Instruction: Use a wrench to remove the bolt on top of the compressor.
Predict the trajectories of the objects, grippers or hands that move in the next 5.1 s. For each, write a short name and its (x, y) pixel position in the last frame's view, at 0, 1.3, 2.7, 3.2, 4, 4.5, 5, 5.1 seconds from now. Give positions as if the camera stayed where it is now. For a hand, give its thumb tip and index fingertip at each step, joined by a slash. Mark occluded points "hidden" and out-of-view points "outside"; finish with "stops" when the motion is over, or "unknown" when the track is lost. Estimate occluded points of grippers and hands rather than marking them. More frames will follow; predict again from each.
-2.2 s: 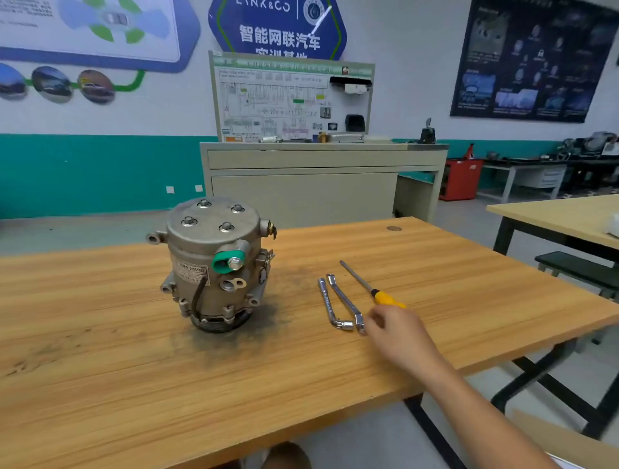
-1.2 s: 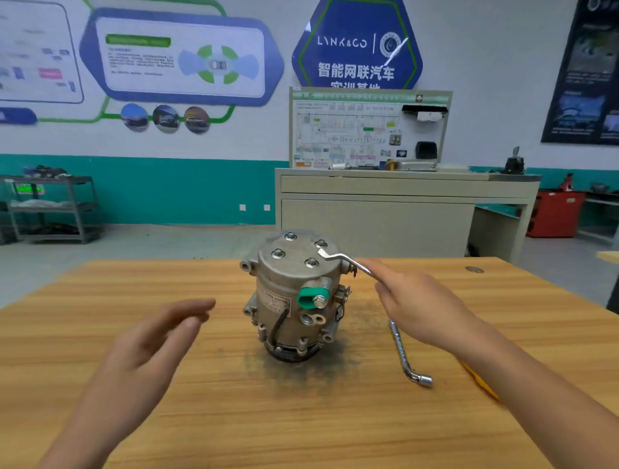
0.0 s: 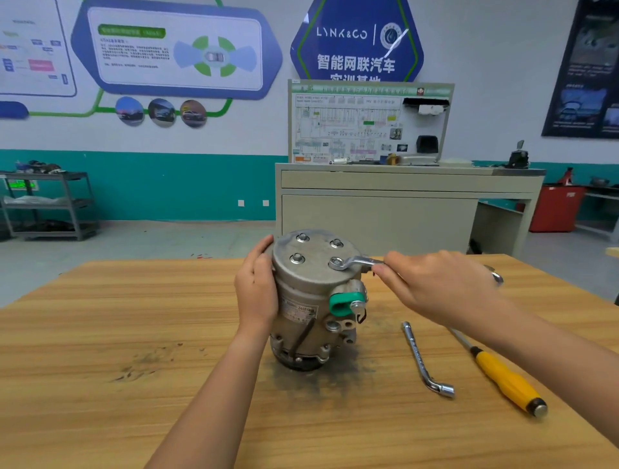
silver offset ring wrench: (416, 268) (401, 280) (427, 204) (421, 277) (352, 227) (401, 272) (422, 284) (423, 281)
silver hex bolt: (336, 262) (332, 262) (332, 262) (332, 262) (348, 259) (337, 261) (347, 260) (346, 261)
left hand: (265, 247)/(271, 232) (248, 276)/(243, 254) (268, 266)/(273, 246) (268, 267)/(273, 246) (277, 255)/(287, 238) (267, 262)/(274, 244) (275, 259)/(283, 241) (274, 258)/(281, 239)
right hand: (369, 269)/(387, 270) (403, 271)/(363, 235) (418, 206)/(418, 206) (420, 271)/(388, 247) (351, 222)/(347, 200) (390, 269)/(386, 263) (421, 282)/(388, 236) (424, 296)/(412, 259)

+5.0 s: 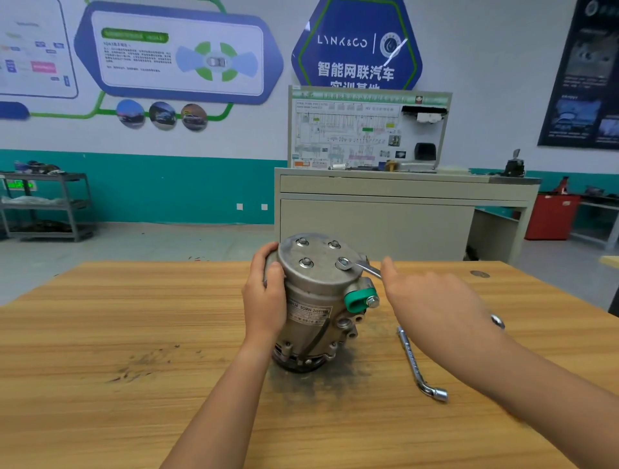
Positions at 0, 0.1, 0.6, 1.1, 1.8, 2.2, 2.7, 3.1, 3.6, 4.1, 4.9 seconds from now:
silver offset ring wrench: (416, 288) (417, 285) (368, 214) (414, 281) (384, 243) (403, 204) (408, 278) (416, 281) (391, 248) (399, 201) (408, 280)
gray metal compressor with green cap: (316, 302) (313, 302) (317, 300) (312, 301) (315, 302) (313, 301) (311, 302) (312, 302) (306, 302) (303, 303) (310, 303)
silver hex bolt: (343, 263) (342, 264) (343, 264) (343, 264) (343, 263) (339, 264) (339, 264) (340, 263) (333, 263) (328, 262) (337, 260)
left hand: (273, 262)/(281, 244) (272, 261)/(280, 242) (280, 253)/(292, 237) (270, 259)/(280, 242) (274, 263)/(282, 244) (270, 263)/(280, 245) (268, 264)/(277, 245) (270, 265)/(278, 246) (262, 270)/(271, 248) (258, 275)/(265, 251) (273, 276)/(271, 254)
right hand: (415, 285)/(384, 240) (418, 300)/(407, 263) (369, 206)/(368, 205) (415, 273)/(381, 231) (388, 248)/(386, 232) (390, 208)/(388, 216) (405, 276)/(381, 257) (413, 276)/(382, 258) (385, 252)/(383, 236) (387, 205)/(389, 204) (419, 297)/(402, 260)

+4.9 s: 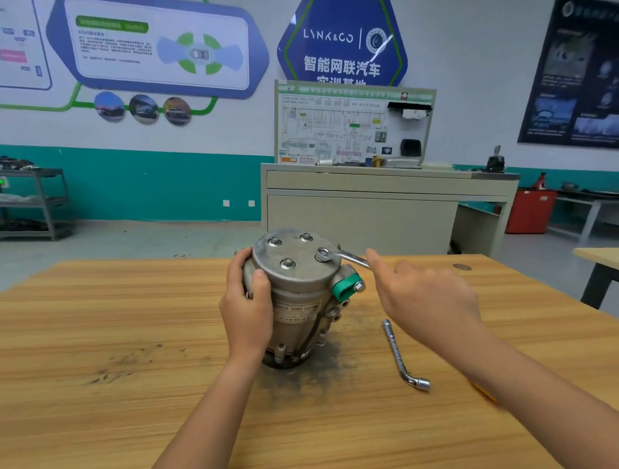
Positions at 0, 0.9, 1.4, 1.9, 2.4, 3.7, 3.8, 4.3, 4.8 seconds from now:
silver offset ring wrench: (392, 273) (394, 270) (392, 271) (350, 226) (380, 266) (353, 227) (335, 223) (375, 241) (382, 280)
gray metal compressor with green cap: (295, 298) (302, 296) (296, 297) (305, 294) (278, 298) (292, 294) (293, 294) (285, 297) (284, 298)
silver hex bolt: (322, 254) (327, 251) (325, 250) (333, 250) (297, 251) (325, 257) (328, 257) (308, 260) (308, 257)
left hand: (257, 271)/(255, 249) (290, 278)/(261, 252) (287, 283)/(256, 259) (292, 271)/(268, 248) (246, 288)/(229, 264) (272, 278)/(258, 250) (274, 275)/(261, 248) (246, 261)/(247, 243) (238, 268)/(239, 247)
right hand: (402, 289)/(386, 253) (379, 261)/(377, 258) (382, 267)/(379, 257) (352, 218)/(351, 214) (362, 259)/(368, 261) (356, 235)/(350, 215) (334, 215)/(321, 195) (364, 236)/(357, 221) (386, 290)/(361, 244)

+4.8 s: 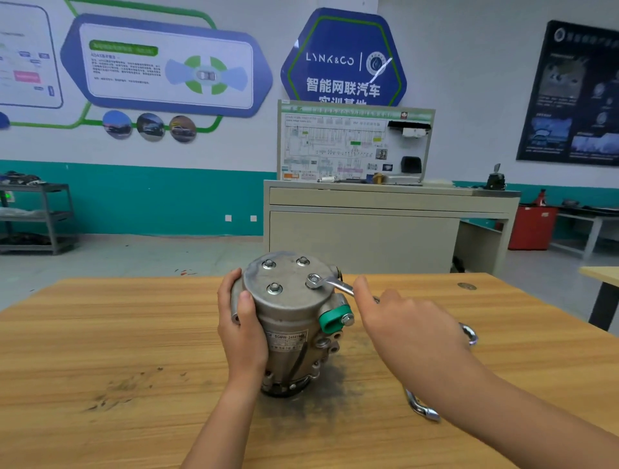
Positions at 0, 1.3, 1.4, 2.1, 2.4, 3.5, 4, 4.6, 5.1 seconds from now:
silver offset ring wrench: (389, 306) (380, 294) (379, 293) (338, 247) (374, 200) (345, 250) (387, 241) (398, 306) (337, 250)
silver hex bolt: (313, 281) (306, 282) (306, 282) (318, 283) (317, 283) (327, 281) (319, 283) (327, 280) (329, 281)
left hand: (243, 292)/(244, 269) (237, 288)/(241, 268) (237, 288)/(241, 267) (250, 284)/(255, 264) (251, 281)/(257, 262) (259, 272)/(270, 257) (253, 275)/(264, 259) (259, 276)/(267, 259) (266, 267)/(276, 253)
right hand: (393, 316)/(368, 268) (371, 285)/(346, 263) (368, 285)/(338, 254) (334, 247)/(326, 219) (358, 199)/(355, 200) (346, 244)/(338, 222) (377, 243)/(371, 230) (407, 306)/(376, 272) (332, 235)/(330, 234)

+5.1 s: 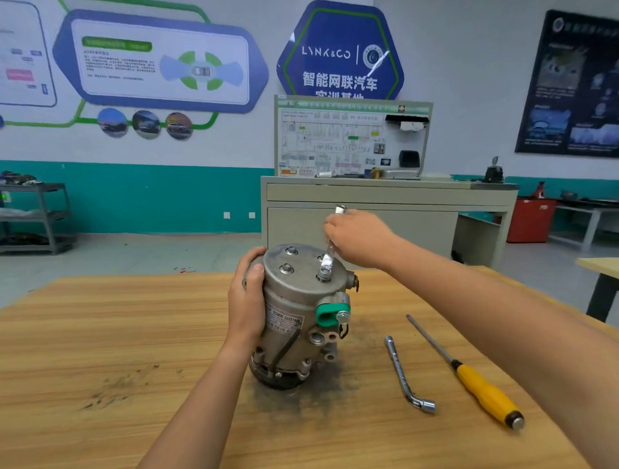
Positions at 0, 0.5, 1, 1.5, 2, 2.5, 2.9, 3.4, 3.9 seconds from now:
silver offset ring wrench: (332, 245) (382, 289) (393, 294) (322, 241) (376, 253) (389, 296) (343, 243) (393, 231) (392, 288)
silver hex bolt: (324, 276) (311, 278) (315, 276) (323, 278) (310, 278) (313, 276) (319, 276) (307, 277) (307, 277)
left hand: (259, 262)/(270, 248) (246, 272)/(257, 253) (246, 272)/(256, 252) (252, 272)/(262, 252) (242, 275)/(250, 255) (246, 274)/(254, 254) (254, 267)/(266, 249) (250, 269)/(261, 251) (249, 273)/(257, 254)
right hand: (327, 229)/(325, 229) (376, 281)/(344, 241) (365, 304)/(366, 276) (314, 233)/(305, 213) (362, 252)/(354, 233) (388, 295)/(345, 253) (357, 254)/(353, 240) (380, 232)/(380, 227) (388, 279)/(355, 243)

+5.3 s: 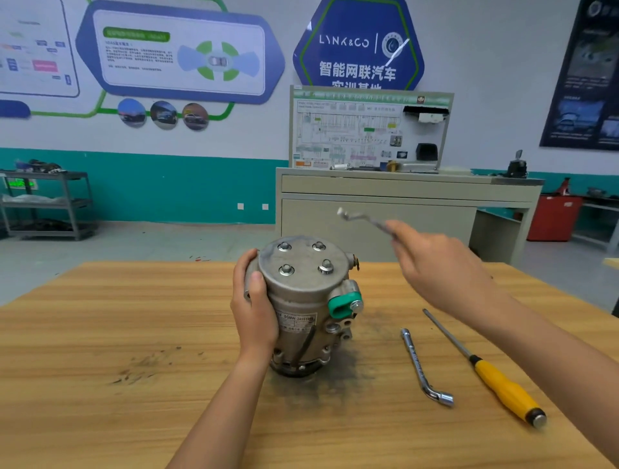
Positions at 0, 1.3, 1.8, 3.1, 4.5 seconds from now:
silver offset ring wrench: (401, 238) (399, 175) (410, 279) (402, 282) (415, 283)
right hand: (390, 234)/(378, 217) (389, 177)/(390, 171) (401, 273)/(365, 233) (353, 280)/(357, 240) (408, 275)/(380, 242)

